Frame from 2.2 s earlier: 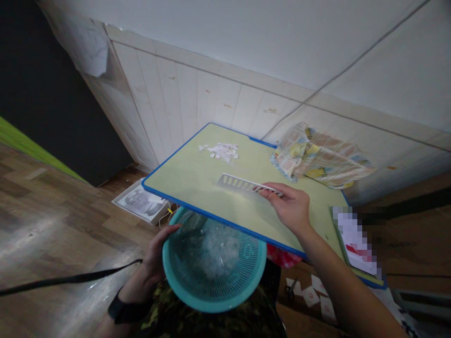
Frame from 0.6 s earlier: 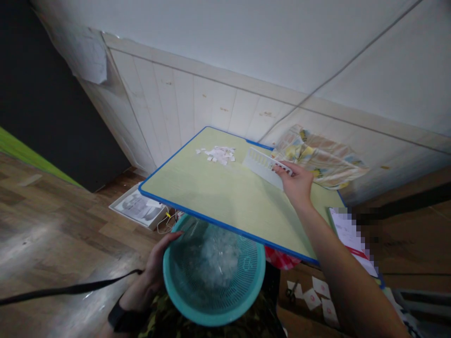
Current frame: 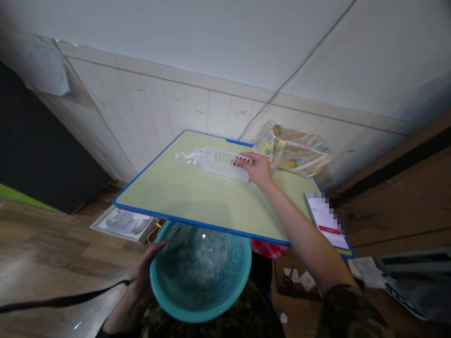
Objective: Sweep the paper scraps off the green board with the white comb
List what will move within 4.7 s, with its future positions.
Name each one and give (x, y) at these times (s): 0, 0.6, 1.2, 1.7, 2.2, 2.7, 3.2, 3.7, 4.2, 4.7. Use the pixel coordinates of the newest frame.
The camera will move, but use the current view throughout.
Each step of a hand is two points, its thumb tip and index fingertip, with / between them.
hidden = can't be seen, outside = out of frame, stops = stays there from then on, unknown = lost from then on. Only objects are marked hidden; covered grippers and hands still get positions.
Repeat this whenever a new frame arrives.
white slotted plastic comb: (227, 164) (231, 162) (228, 166) (227, 163) (231, 171) (233, 170) (234, 167) (239, 171) (243, 177) (241, 185)
left hand: (171, 244)/(174, 242) (177, 247)/(180, 247) (175, 247)/(178, 248) (174, 246)/(180, 249) (172, 246)/(177, 249) (170, 246)/(176, 247) (171, 246)/(178, 246) (170, 246)/(175, 250) stops
right hand: (236, 160)/(236, 157) (241, 163)/(240, 158) (237, 166)/(236, 163) (237, 166)/(234, 165) (242, 170)/(240, 168) (248, 171)/(245, 168) (244, 169)/(243, 166) (250, 172)/(249, 168) (255, 176)/(253, 172) (253, 183)/(252, 178)

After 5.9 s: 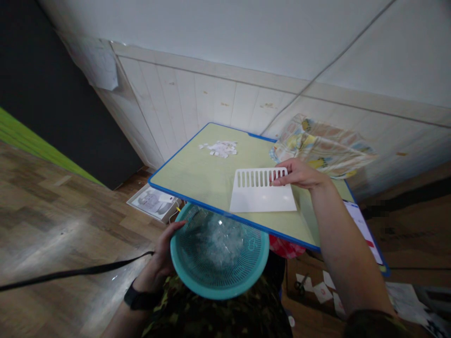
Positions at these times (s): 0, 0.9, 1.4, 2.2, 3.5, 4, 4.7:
white slotted plastic comb: (262, 190) (252, 168) (251, 174) (245, 185) (253, 189) (250, 171) (226, 155)
teal plastic basket: (220, 248) (217, 246) (216, 246) (215, 244) (215, 246) (214, 247) (205, 245)
left hand: (187, 224)/(193, 229) (184, 224)/(191, 228) (184, 224)/(189, 226) (183, 223)/(189, 220) (182, 223)/(191, 219) (181, 223)/(186, 227) (175, 222)/(179, 222)
right hand: (276, 186)/(272, 183) (264, 170)/(264, 164) (264, 175)/(262, 170) (258, 184)/(254, 179) (266, 186)/(259, 180) (266, 173)/(263, 168) (235, 157)/(234, 156)

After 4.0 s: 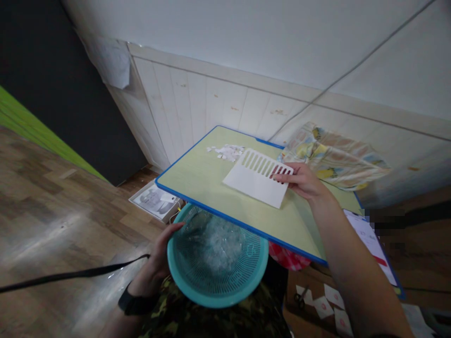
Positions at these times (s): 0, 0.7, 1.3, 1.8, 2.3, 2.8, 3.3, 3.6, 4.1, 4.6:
white slotted plastic comb: (259, 177) (234, 160) (229, 161) (256, 172) (250, 171) (241, 173) (239, 181) (241, 189) (245, 210) (246, 212)
teal plastic basket: (218, 253) (208, 251) (209, 252) (211, 253) stops
left hand: (185, 227)/(190, 231) (179, 225)/(184, 225) (179, 225)/(186, 221) (183, 226)/(186, 227) (184, 225)/(190, 220) (183, 226)/(190, 222) (181, 225)/(187, 227) stops
right hand: (276, 181)/(273, 174) (244, 162)/(243, 161) (240, 162)/(238, 159) (271, 175)/(268, 172) (262, 175)/(259, 172) (253, 177)/(249, 174) (252, 185)/(247, 182) (254, 193)/(248, 190) (263, 215)/(253, 213) (267, 216)/(259, 215)

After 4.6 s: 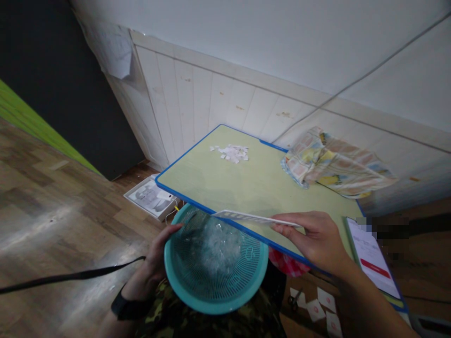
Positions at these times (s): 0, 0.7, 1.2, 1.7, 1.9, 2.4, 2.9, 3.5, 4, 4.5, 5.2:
white slotted plastic comb: (254, 219) (256, 174) (278, 191) (282, 191) (270, 192) (259, 186) (258, 208) (260, 221) (274, 168) (266, 165) (255, 165)
left hand: (184, 228)/(188, 231) (185, 228)/(189, 229) (185, 229)/(188, 230) (187, 230)/(186, 231) (186, 230)/(188, 230) (186, 228)/(191, 226) (187, 227)/(191, 230) (186, 228)/(191, 231) (187, 226)/(193, 229) (186, 227)/(195, 224) (186, 228)/(192, 227)
right hand: (276, 224)/(268, 223) (266, 180)/(261, 177) (293, 198)/(290, 193) (300, 199)/(295, 195) (288, 199)/(281, 196) (275, 192)/(269, 190) (276, 215)/(268, 212) (281, 225)/(274, 225) (285, 175)/(282, 171) (278, 170)/(275, 167) (267, 170)/(262, 167)

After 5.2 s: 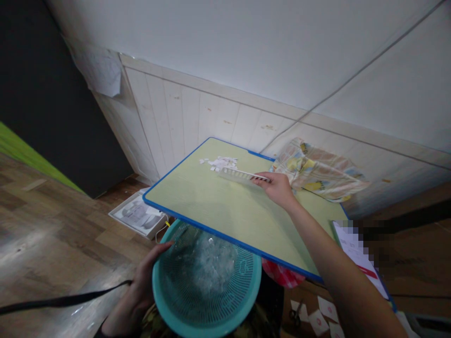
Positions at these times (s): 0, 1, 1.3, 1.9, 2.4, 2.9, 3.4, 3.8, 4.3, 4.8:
white slotted plastic comb: (243, 177) (255, 201) (256, 207) (259, 230) (256, 241) (258, 237) (266, 248) (272, 243) (246, 185) (250, 210)
right hand: (255, 181)/(251, 178) (271, 207)/(266, 203) (273, 214)/(267, 210) (277, 238)/(267, 237) (278, 248)/(268, 248) (278, 243)/(270, 242) (287, 256)/(279, 252) (294, 252)/(286, 247) (259, 190)/(254, 186) (267, 218)/(261, 215)

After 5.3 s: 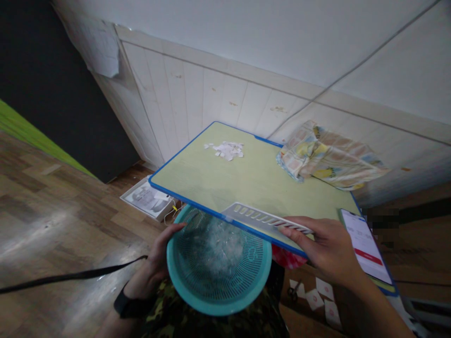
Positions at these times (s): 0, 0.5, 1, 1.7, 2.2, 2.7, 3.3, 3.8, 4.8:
white slotted plastic comb: (264, 221) (267, 220) (265, 161) (251, 151) (242, 155) (248, 164) (237, 159) (229, 157) (263, 189)
small white paper scrap: hidden hidden (227, 158) (227, 158) hidden hidden hidden (217, 157) (223, 163)
right hand: (285, 227)/(277, 227) (287, 226)/(281, 226) (277, 165)/(276, 162) (263, 150)/(261, 149) (254, 155)/(252, 156) (259, 164)/(257, 163) (248, 161)/(246, 160) (241, 162)/(237, 159) (284, 195)/(278, 192)

